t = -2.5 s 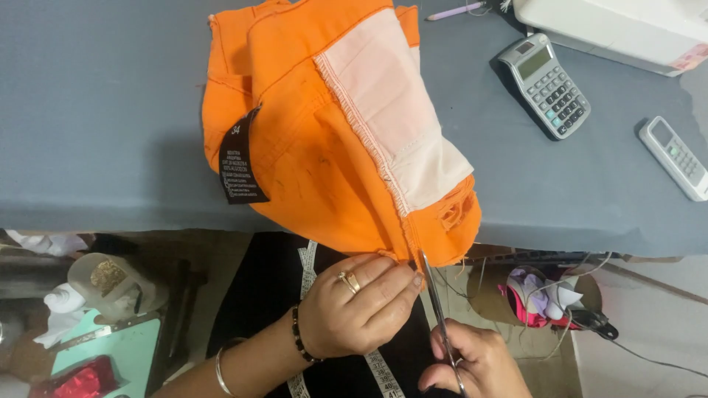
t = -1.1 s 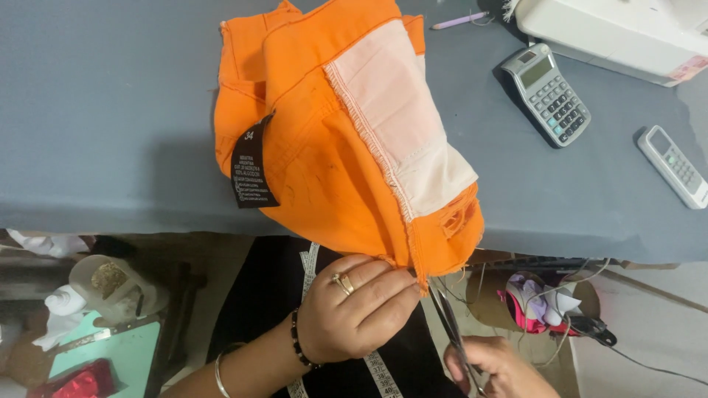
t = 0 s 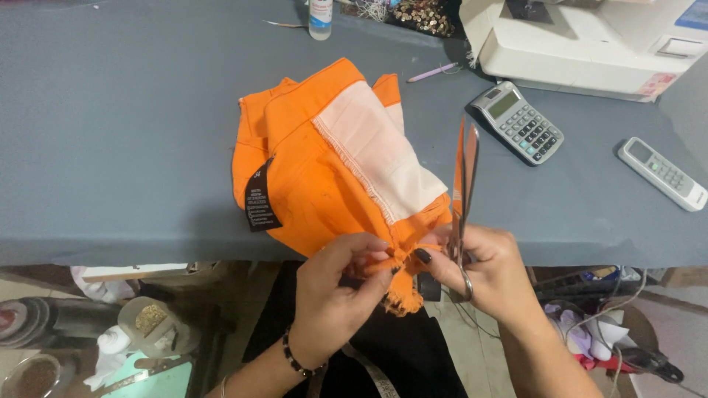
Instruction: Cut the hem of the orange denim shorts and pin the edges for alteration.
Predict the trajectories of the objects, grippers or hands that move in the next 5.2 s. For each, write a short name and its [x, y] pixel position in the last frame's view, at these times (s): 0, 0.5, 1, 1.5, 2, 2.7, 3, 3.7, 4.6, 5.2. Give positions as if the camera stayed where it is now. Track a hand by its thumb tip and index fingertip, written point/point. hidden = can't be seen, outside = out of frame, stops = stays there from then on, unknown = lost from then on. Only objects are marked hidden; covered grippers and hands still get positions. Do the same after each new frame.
orange denim shorts: [337, 171] [333, 179] [323, 185] [328, 183] [330, 189] [330, 190] [333, 188] [343, 189] [336, 193] [336, 193]
metal tailor's scissors: [462, 221] [488, 297] [453, 369] [447, 356] [440, 345] [442, 351] [442, 352] [444, 351] [433, 348] [433, 345]
left hand: [384, 266]/[383, 249] [426, 302]/[412, 317] [410, 309]/[407, 314] [407, 332]/[412, 322] [403, 343]/[414, 330] [408, 336]/[413, 329] [409, 337]/[415, 330] [416, 338]/[421, 333] [400, 338]/[414, 321] [401, 332]/[411, 319]
right hand: [420, 253]/[417, 255] [452, 307]/[449, 299] outside outside/[451, 388] outside/[445, 380] outside/[446, 388] outside/[449, 389] outside/[455, 393] [438, 390]/[432, 380] outside/[437, 380]

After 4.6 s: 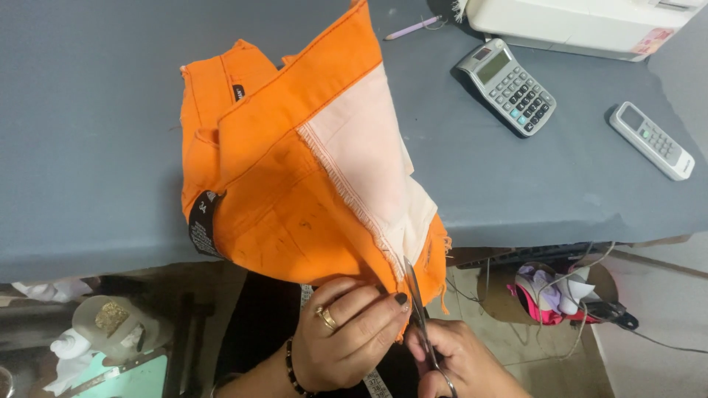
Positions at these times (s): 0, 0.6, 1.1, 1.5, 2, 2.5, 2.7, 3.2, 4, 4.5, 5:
orange denim shorts: [312, 171] [312, 171] [313, 173] [309, 176] [303, 173] [305, 174] [302, 174] [307, 179] [315, 177] [305, 177] [287, 172]
metal tailor's scissors: [424, 328] [423, 326] [423, 324] [412, 315] [409, 312] [410, 316] [416, 340] [443, 291] [536, 178] [494, 273] [433, 329]
left hand: [394, 334]/[407, 313] [393, 326]/[404, 309] [395, 319]/[397, 303] [383, 327]/[391, 314] [373, 331]/[381, 314] [377, 322]/[379, 312] [372, 317]/[373, 313] [360, 272]/[369, 261] [348, 224]/[368, 226] [385, 294]/[381, 308] [375, 285]/[371, 285]
right hand: [429, 370]/[423, 361] [428, 387]/[427, 359] [430, 385]/[425, 359] [415, 387]/[411, 342] [404, 378]/[409, 338] [410, 379]/[413, 348] [432, 389]/[405, 357] [399, 297]/[432, 244] [465, 210]/[467, 208] [451, 276]/[456, 263] outside/[447, 380]

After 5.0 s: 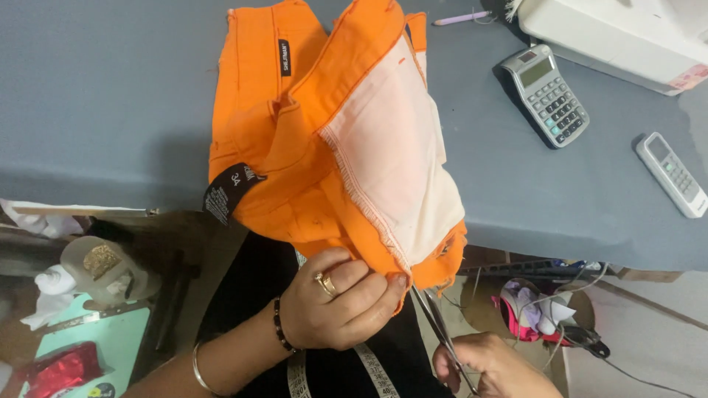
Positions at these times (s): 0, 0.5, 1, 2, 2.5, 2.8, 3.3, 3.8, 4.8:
orange denim shorts: [337, 155] [334, 160] [331, 158] [332, 158] [335, 155] [336, 155] [339, 162] [340, 162] [362, 177]
metal tailor's scissors: [440, 332] [429, 317] [430, 316] [429, 310] [432, 308] [436, 309] [428, 304] [428, 296] [433, 283]
left hand: [406, 280]/[403, 280] [386, 313]/[395, 294] [383, 306]/[395, 290] [384, 306]/[396, 295] [391, 300]/[397, 292] [387, 304]/[393, 296] [389, 311]/[397, 299] [388, 311]/[395, 302] [376, 135]/[329, 131]
right hand: outside/[446, 382] [427, 388]/[420, 342] [421, 380]/[428, 339] [424, 375]/[432, 334] [427, 371]/[447, 340] [432, 366]/[454, 342] [438, 367]/[433, 331] [432, 358]/[445, 325] [429, 336]/[450, 311]

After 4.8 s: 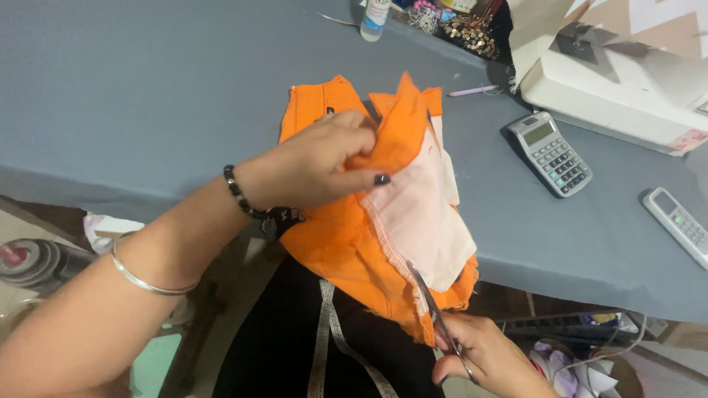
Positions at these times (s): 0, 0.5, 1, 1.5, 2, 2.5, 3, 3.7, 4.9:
orange denim shorts: [371, 210] [452, 207] [446, 192] [465, 189] [458, 178] [436, 174] stops
metal tailor's scissors: [438, 318] [480, 309] [475, 310] [478, 309] [488, 317] [481, 319] [484, 319] [477, 321] [476, 315]
left hand: [383, 176]/[345, 171] [557, 163]/[597, 140] [481, 216]/[465, 199] [500, 239]/[498, 231] [497, 223]/[486, 221] [489, 226]/[475, 220] [486, 241]/[461, 210] [480, 242]/[457, 207] [475, 248]/[450, 199]
right hand: [433, 371]/[456, 349] [467, 360]/[465, 340] [479, 363]/[463, 345] [473, 358]/[457, 333] [486, 358]/[459, 331] [468, 365]/[458, 330] [465, 358]/[466, 337] [458, 360]/[458, 337] [470, 356]/[460, 345]

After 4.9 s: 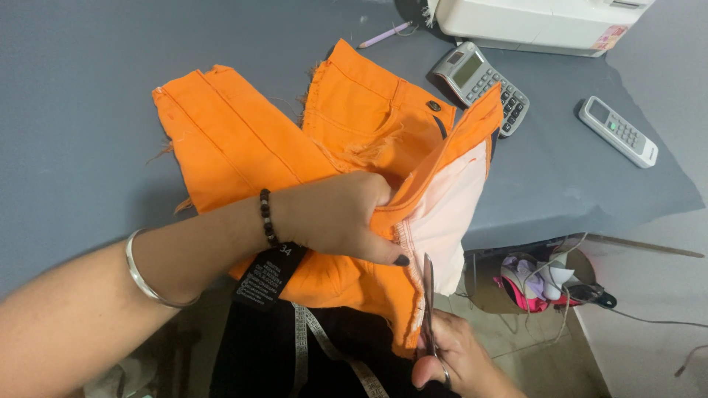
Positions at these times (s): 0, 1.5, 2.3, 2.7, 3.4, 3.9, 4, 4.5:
metal tailor's scissors: [428, 315] [431, 312] [430, 309] [434, 307] [432, 304] [431, 302] stops
left hand: [404, 263]/[363, 215] [406, 262]/[372, 235] [408, 264]/[395, 243] [417, 253]/[394, 240] [415, 254]/[393, 244] [412, 258]/[386, 250] [413, 257]/[389, 249] [416, 260]/[384, 245]
right hand: [429, 373]/[421, 346] [430, 373]/[405, 309] [423, 366]/[413, 322] [435, 367]/[413, 307] [425, 365]/[415, 324] [440, 367]/[416, 254] [432, 366]/[411, 268] [436, 364]/[406, 287]

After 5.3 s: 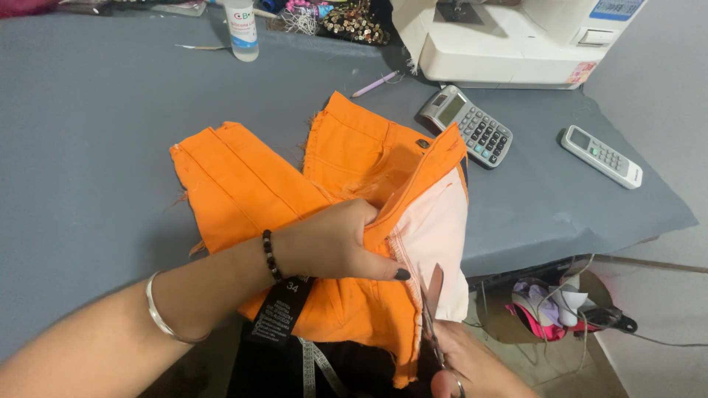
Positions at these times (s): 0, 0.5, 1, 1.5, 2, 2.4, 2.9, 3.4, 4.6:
metal tailor's scissors: [428, 324] [430, 325] [427, 317] [422, 313] [424, 306] [423, 313] [422, 310] [423, 306] [430, 301]
left hand: [400, 271]/[390, 262] [398, 277]/[384, 268] [394, 276]/[382, 269] [392, 276]/[382, 267] [404, 280]/[397, 262] [402, 280]/[387, 270] [403, 284]/[396, 265] [409, 287]/[409, 269] [390, 249]/[381, 245]
right hand: [452, 379]/[406, 355] [436, 384]/[428, 346] [416, 367]/[428, 345] [424, 377]/[406, 263] [414, 364]/[405, 304] [422, 382]/[419, 266] [407, 365]/[410, 290] [405, 362]/[417, 266] [427, 366]/[434, 335]

